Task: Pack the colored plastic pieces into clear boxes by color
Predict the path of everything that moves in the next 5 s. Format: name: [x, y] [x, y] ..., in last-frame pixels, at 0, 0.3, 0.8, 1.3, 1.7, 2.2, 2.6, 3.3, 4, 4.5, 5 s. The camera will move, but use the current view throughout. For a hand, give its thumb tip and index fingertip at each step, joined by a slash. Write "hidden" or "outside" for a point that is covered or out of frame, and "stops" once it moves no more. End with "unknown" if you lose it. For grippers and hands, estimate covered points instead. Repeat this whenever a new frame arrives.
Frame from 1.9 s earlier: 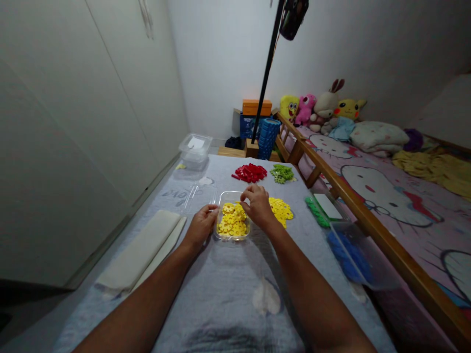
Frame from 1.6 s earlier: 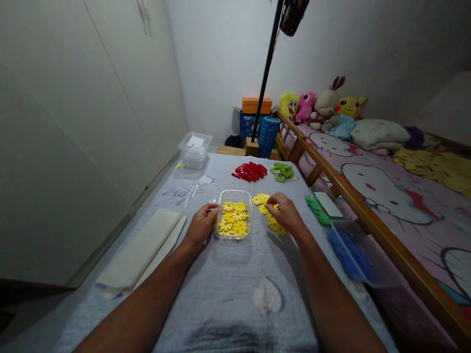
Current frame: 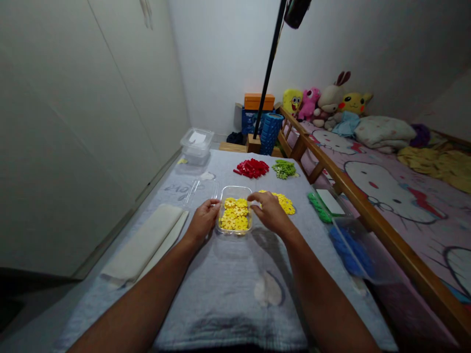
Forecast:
yellow plastic flower disc: hidden hidden [285, 219] [281, 216] [238, 213] hidden hidden hidden hidden hidden hidden
yellow plastic flower disc: hidden hidden hidden hidden hidden [275, 222] [276, 221] [242, 204] hidden hidden hidden
right hand: [253, 207]/[247, 203] [283, 218]/[280, 214] [283, 225]/[281, 216] [283, 217]/[279, 219] [244, 213]/[241, 212] [281, 210]/[277, 208] [277, 223]/[274, 216] [248, 204]/[245, 203] [277, 208]/[274, 205] [274, 219]/[270, 214] [272, 222]/[268, 217]

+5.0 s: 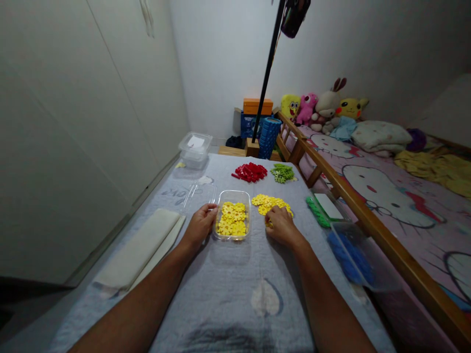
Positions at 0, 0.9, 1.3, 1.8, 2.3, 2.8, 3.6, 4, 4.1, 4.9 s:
yellow plastic flower disc: [269, 220] [268, 213] [239, 210] hidden hidden hidden hidden hidden hidden hidden
yellow plastic flower disc: hidden hidden hidden hidden [280, 218] [261, 208] hidden hidden hidden hidden
right hand: [270, 226]/[266, 222] [270, 210]/[269, 214] [244, 209]/[242, 208] [275, 206]/[272, 206] [282, 222]/[280, 215] [265, 211]/[261, 204] [281, 205]/[277, 203] [282, 219]/[279, 216] [283, 218]/[279, 217] [253, 199]/[251, 192]

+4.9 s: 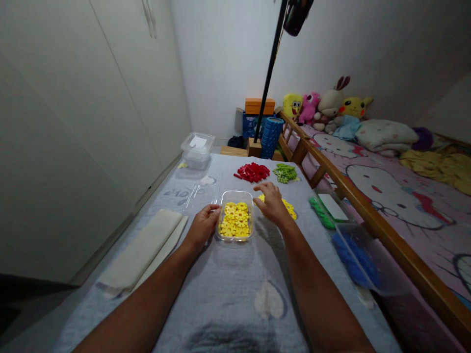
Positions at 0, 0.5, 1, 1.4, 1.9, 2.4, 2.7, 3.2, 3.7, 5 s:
yellow plastic flower disc: hidden [257, 202] [257, 202] [258, 204] [260, 205] [254, 196] [236, 201] hidden hidden hidden
right hand: [256, 200]/[253, 193] [270, 206]/[271, 199] [267, 205]/[267, 198] [255, 207]/[252, 204] [262, 204]/[258, 205] [259, 195]/[259, 194] [244, 201]/[241, 200] [265, 208]/[262, 203] [266, 209]/[266, 210] [267, 208]/[263, 204]

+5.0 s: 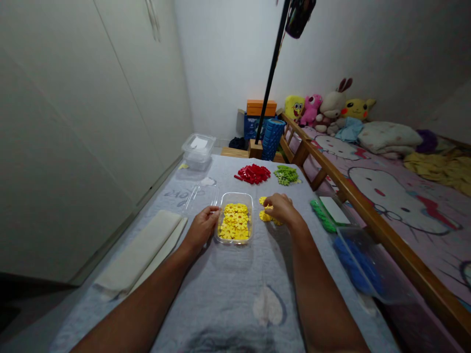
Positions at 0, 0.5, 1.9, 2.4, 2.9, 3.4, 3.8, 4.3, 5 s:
yellow plastic flower disc: hidden hidden hidden hidden hidden hidden [271, 211] [233, 214] hidden
right hand: [267, 211]/[263, 206] [270, 216]/[267, 215] [270, 218]/[263, 213] [267, 210]/[266, 209] [258, 203]/[254, 204] [269, 210]/[268, 203] [272, 208]/[270, 206] [239, 212]/[236, 213] [264, 203]/[263, 197]

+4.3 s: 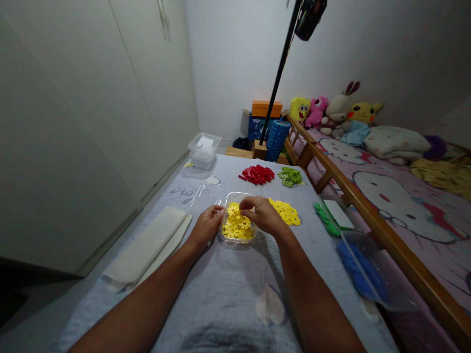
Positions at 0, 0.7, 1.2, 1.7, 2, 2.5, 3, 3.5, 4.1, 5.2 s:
yellow plastic flower disc: [266, 201] [266, 202] [264, 206] [249, 215] hidden hidden hidden hidden hidden hidden
yellow plastic flower disc: hidden hidden hidden hidden [266, 207] [266, 207] [266, 209] [239, 217] hidden hidden
right hand: [243, 212]/[240, 212] [268, 204]/[267, 198] [267, 202]/[265, 204] [252, 210]/[248, 211] [257, 209]/[253, 208] [269, 209]/[269, 204] [271, 208]/[269, 207] [244, 218]/[241, 216] [284, 205]/[280, 203] [267, 202]/[267, 203]

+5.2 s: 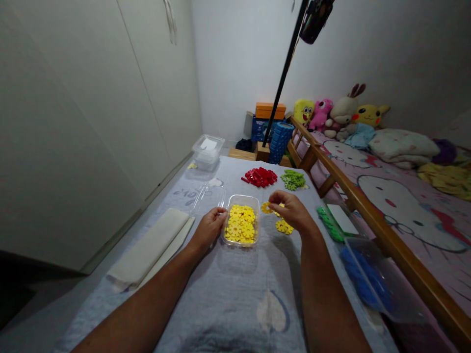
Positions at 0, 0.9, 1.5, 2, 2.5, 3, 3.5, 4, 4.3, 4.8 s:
yellow plastic flower disc: hidden hidden [277, 207] [253, 214] hidden hidden hidden hidden hidden hidden
yellow plastic flower disc: hidden hidden hidden hidden hidden hidden [277, 198] [246, 209] hidden hidden
right hand: [269, 206]/[270, 206] [286, 207]/[284, 203] [276, 212]/[276, 204] [252, 220]/[251, 209] [292, 204]/[290, 200] [280, 211]/[281, 205] [279, 205]/[278, 195] [245, 209]/[247, 197] [276, 200]/[276, 193] [282, 212]/[282, 208]

